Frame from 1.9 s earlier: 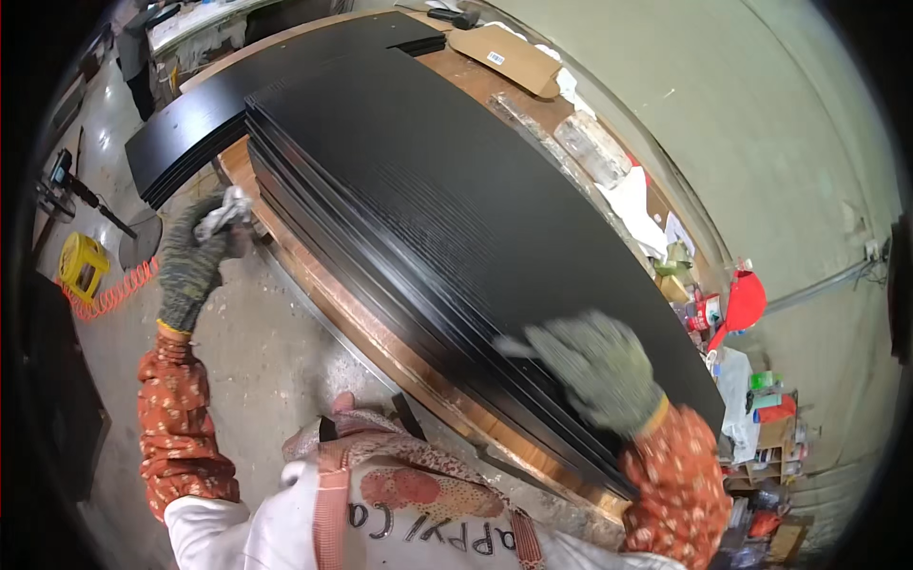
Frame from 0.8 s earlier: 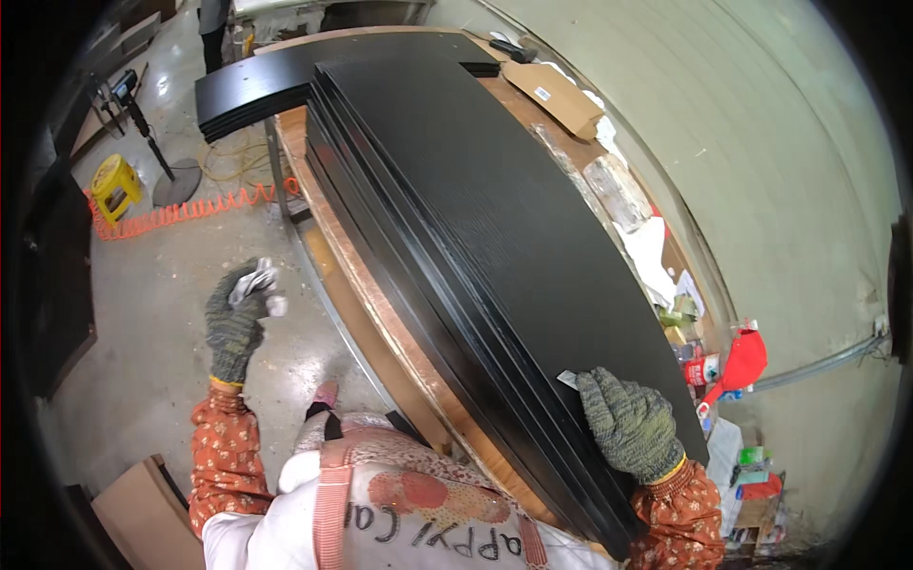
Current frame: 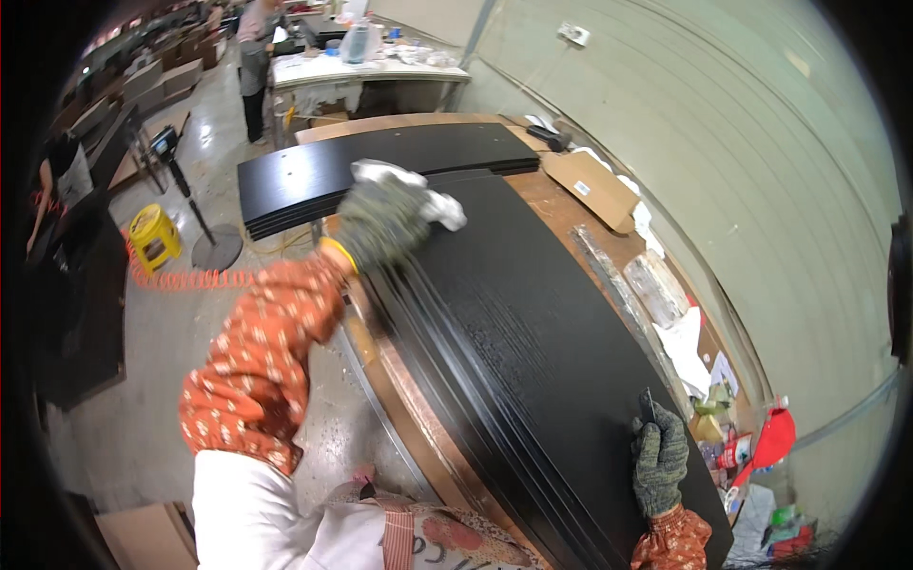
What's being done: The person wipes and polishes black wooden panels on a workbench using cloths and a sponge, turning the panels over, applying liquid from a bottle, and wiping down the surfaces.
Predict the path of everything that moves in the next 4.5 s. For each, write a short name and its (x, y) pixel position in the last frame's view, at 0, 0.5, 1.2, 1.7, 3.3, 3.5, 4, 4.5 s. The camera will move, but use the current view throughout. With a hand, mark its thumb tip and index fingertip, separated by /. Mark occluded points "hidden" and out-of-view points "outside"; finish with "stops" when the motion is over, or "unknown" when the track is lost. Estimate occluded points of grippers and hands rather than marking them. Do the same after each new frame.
white wiping cloth: (425, 199) (423, 267) (426, 267) (429, 263) (732, 515) (711, 503) (717, 500) (714, 496)
thin metal scraper blade: (649, 403) (518, 224) hidden hidden hidden hidden outside hidden
yellow sponge: hidden hidden hidden hidden (679, 569) (694, 565) (731, 551) outside
left hand: (437, 228)/(448, 220) (394, 299)/(421, 248) (401, 291)/(422, 250) (391, 284)/(427, 243) (717, 520)/(732, 518) (698, 511)/(717, 498) (704, 517)/(719, 492) (701, 513)/(717, 489)
right hand: (649, 427)/(649, 413) (527, 229)/(524, 224) (441, 199)/(440, 192) (571, 267)/(573, 265) outside (657, 568)/(673, 558) (734, 559)/(745, 544) outside

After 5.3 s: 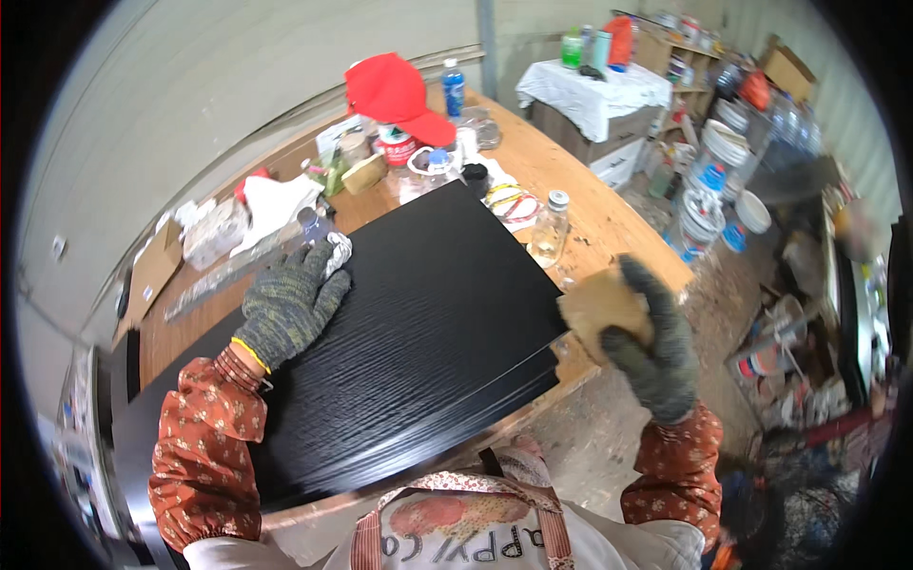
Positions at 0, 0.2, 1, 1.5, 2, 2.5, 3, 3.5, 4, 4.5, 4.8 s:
white wiping cloth: (335, 252) (345, 258) (340, 283) (159, 412) (128, 462) (128, 479) (136, 497) (126, 516) (149, 524) (135, 465) (188, 485)
yellow sponge: (603, 311) (641, 333) (386, 475) (202, 529) (240, 512) (194, 532) (147, 550) (145, 540) (601, 429) (564, 444) outside
black wood-grain panel: (349, 356) (349, 356) (349, 356) (349, 356) (349, 356) (349, 356) (349, 356) (349, 356) (245, 428) (262, 424) (243, 502)
left hand: (342, 283)/(329, 246) (346, 292)/(337, 251) (332, 307)/(333, 272) (165, 434)/(157, 411) (137, 479)/(128, 461) (131, 492)/(126, 474) (137, 506)/(130, 489) (132, 527)/(127, 512) (162, 541)/(146, 527) (140, 480)/(132, 464) (199, 499)/(202, 490)
right hand: (616, 329)/(638, 262) (629, 341)/(670, 292) (388, 486)/(397, 463) (228, 530)/(194, 513) (243, 513)/(222, 501) (196, 531)/(176, 516) (157, 551)/(135, 539) (160, 548)/(135, 536) (574, 450)/(635, 393) (574, 469)/(590, 399) outside

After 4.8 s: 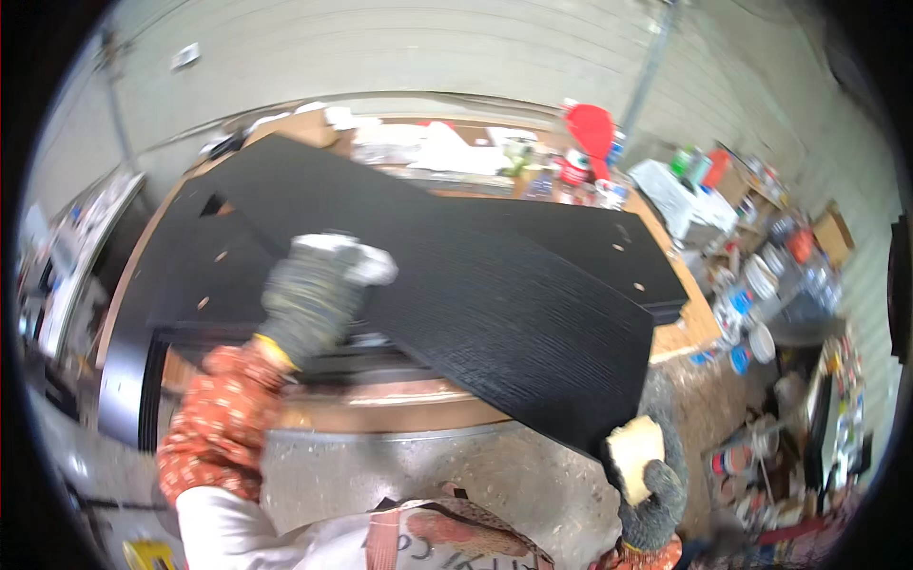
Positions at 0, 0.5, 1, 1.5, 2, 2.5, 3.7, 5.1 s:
white wiping cloth: (359, 261) (429, 453) (491, 515) outside outside outside (167, 406) (163, 307)
yellow sponge: (636, 455) (691, 445) (642, 410) (586, 483) (520, 485) (446, 494) (408, 403) (249, 223)
black wood-grain panel: (456, 285) (398, 287) (463, 328) (379, 378) (346, 435) (269, 466) (251, 297) (288, 295)
left hand: (361, 280)/(370, 274) (455, 458)/(474, 442) (511, 446)/(514, 417) (325, 519)/(327, 493) outside outside (156, 361)/(160, 339) (162, 330)/(166, 299)
right hand: (657, 462)/(644, 417) (699, 462)/(706, 411) (644, 426)/(658, 376) (602, 482)/(591, 449) (536, 498)/(496, 456) (475, 502)/(388, 416) (401, 410)/(440, 337) (238, 224)/(272, 189)

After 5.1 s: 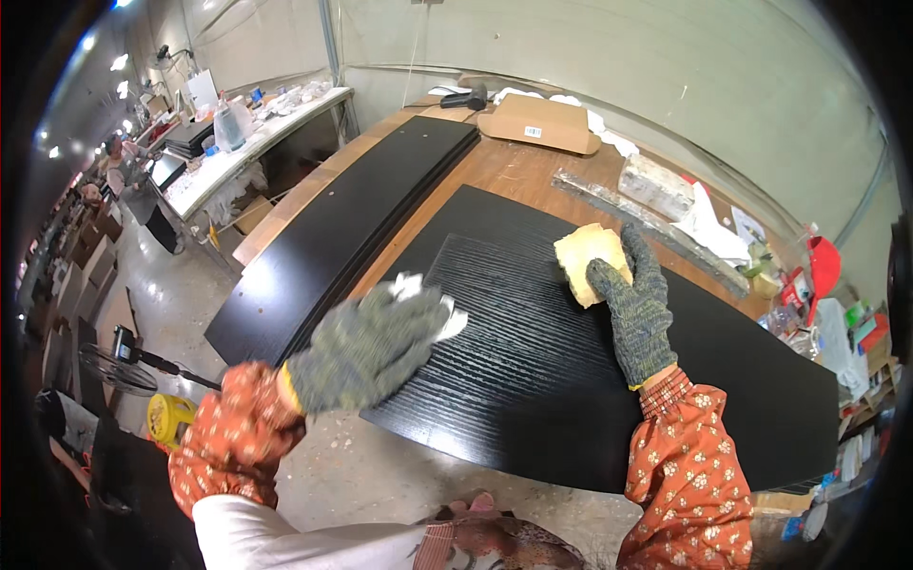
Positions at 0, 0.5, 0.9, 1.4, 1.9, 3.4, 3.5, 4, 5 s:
white wiping cloth: (435, 309) (454, 275) (434, 279) (486, 261) (483, 277) (701, 439) (701, 441) (665, 413) (815, 461)
yellow sponge: (592, 261) (596, 249) (624, 259) (518, 455) (468, 459) (715, 462) (736, 463) (737, 461) (823, 483)
black wood-grain panel: (599, 363) (577, 346) (621, 336) stops
left hand: (420, 338)/(445, 302) (442, 302)/(456, 266) (385, 237)/(400, 199) (467, 263)/(490, 234) (468, 288)/(486, 250) (667, 460)/(713, 445) (668, 459)/(714, 448) (624, 436)/(679, 425) (802, 475)/(818, 467)
right hand: (593, 264)/(625, 232) (599, 255)/(629, 229) (624, 272)/(658, 229) (497, 489)/(499, 430) (431, 487)/(403, 452) (751, 497)/(769, 475) (763, 493)/(776, 473) (772, 497)/(790, 479) (829, 482)/(846, 473)

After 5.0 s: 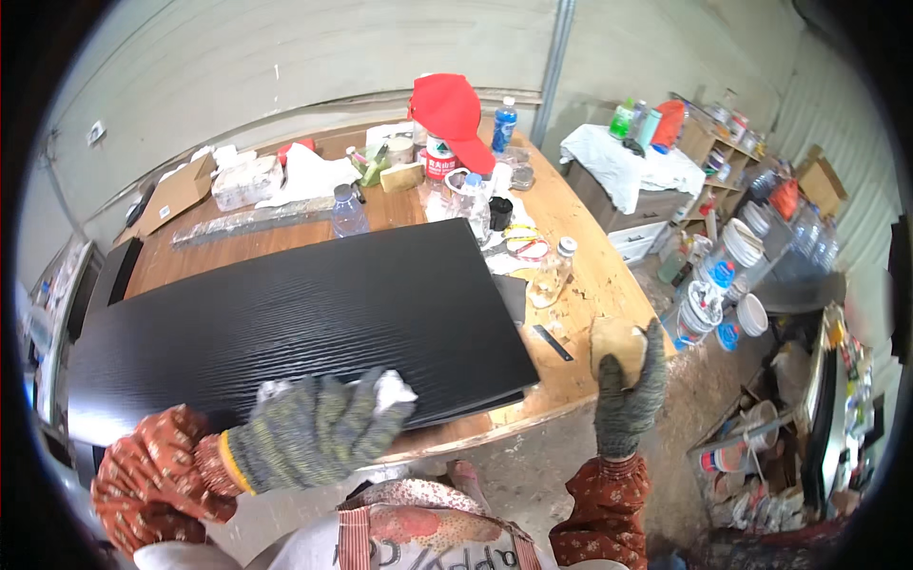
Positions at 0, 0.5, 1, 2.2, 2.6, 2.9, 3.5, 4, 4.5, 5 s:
white wiping cloth: (378, 392) (530, 231) (504, 182) (635, 290) (676, 304) (682, 315) (658, 282) (645, 288) (655, 281) (638, 264)
yellow sponge: (618, 349) (542, 297) (483, 258) stops
left hand: (356, 425)/(394, 399) (514, 281)/(531, 229) (481, 158)/(500, 138) (598, 268)/(609, 251) (667, 254)/(665, 223) (688, 316)/(681, 295) (651, 260)/(648, 253) (641, 270)/(625, 263) (654, 293)/(630, 271) (609, 236)/(603, 213)
right hand: (590, 363)/(632, 329) (495, 246)/(508, 211) (605, 217)/(592, 207) (684, 293)/(681, 285) (707, 291)/(704, 276) (703, 292)/(703, 279) (634, 343)/(649, 312) (661, 307)/(657, 286) (667, 292)/(664, 259) (629, 280)/(643, 242)

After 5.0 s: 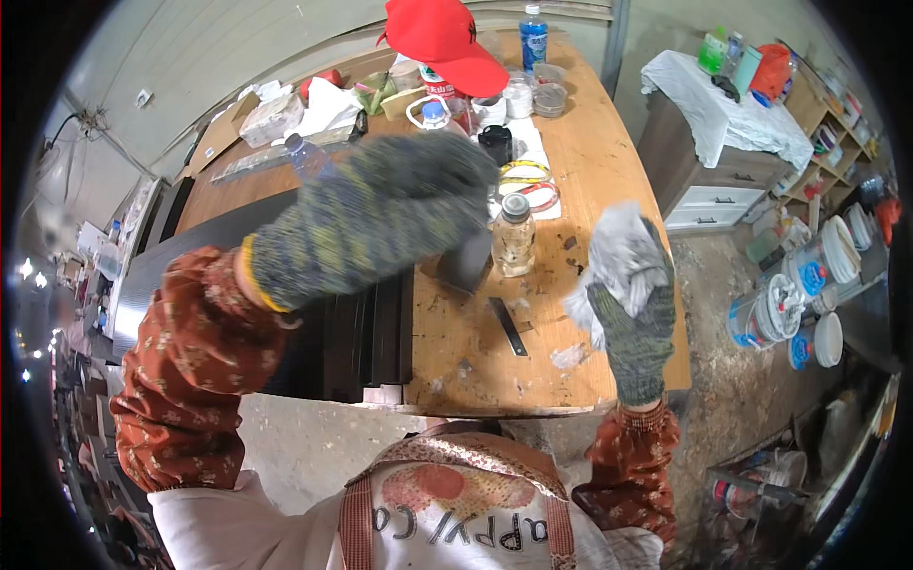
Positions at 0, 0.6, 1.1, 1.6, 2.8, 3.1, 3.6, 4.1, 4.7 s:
white wiping cloth: (621, 264) (501, 195) (667, 241) (604, 302) (249, 364) (152, 370) (357, 372) (283, 361) (272, 358)
black wood-grain panel: (214, 249) (214, 249) (214, 249) (214, 249) (185, 346) (131, 377) (179, 367) (215, 333) (220, 312)
small glass bottle with silver cap: (514, 238) (501, 244) (610, 224) (515, 130) (372, 303) stops
left hand: (471, 225)/(490, 174) (256, 274)/(262, 238) (558, 233)/(595, 158) (514, 227)/(540, 186) (161, 374)/(154, 364) (156, 363)/(148, 354) (148, 375)/(143, 361) (152, 380)/(147, 362) (155, 382)/(152, 367)
right hand: (600, 286)/(637, 227) (504, 221)/(504, 181) (674, 245)/(661, 198) (639, 264)/(607, 239) (307, 428)/(255, 399) (192, 414)/(162, 402) (417, 460)/(363, 417) (335, 425)/(286, 412) (316, 428)/(267, 410)

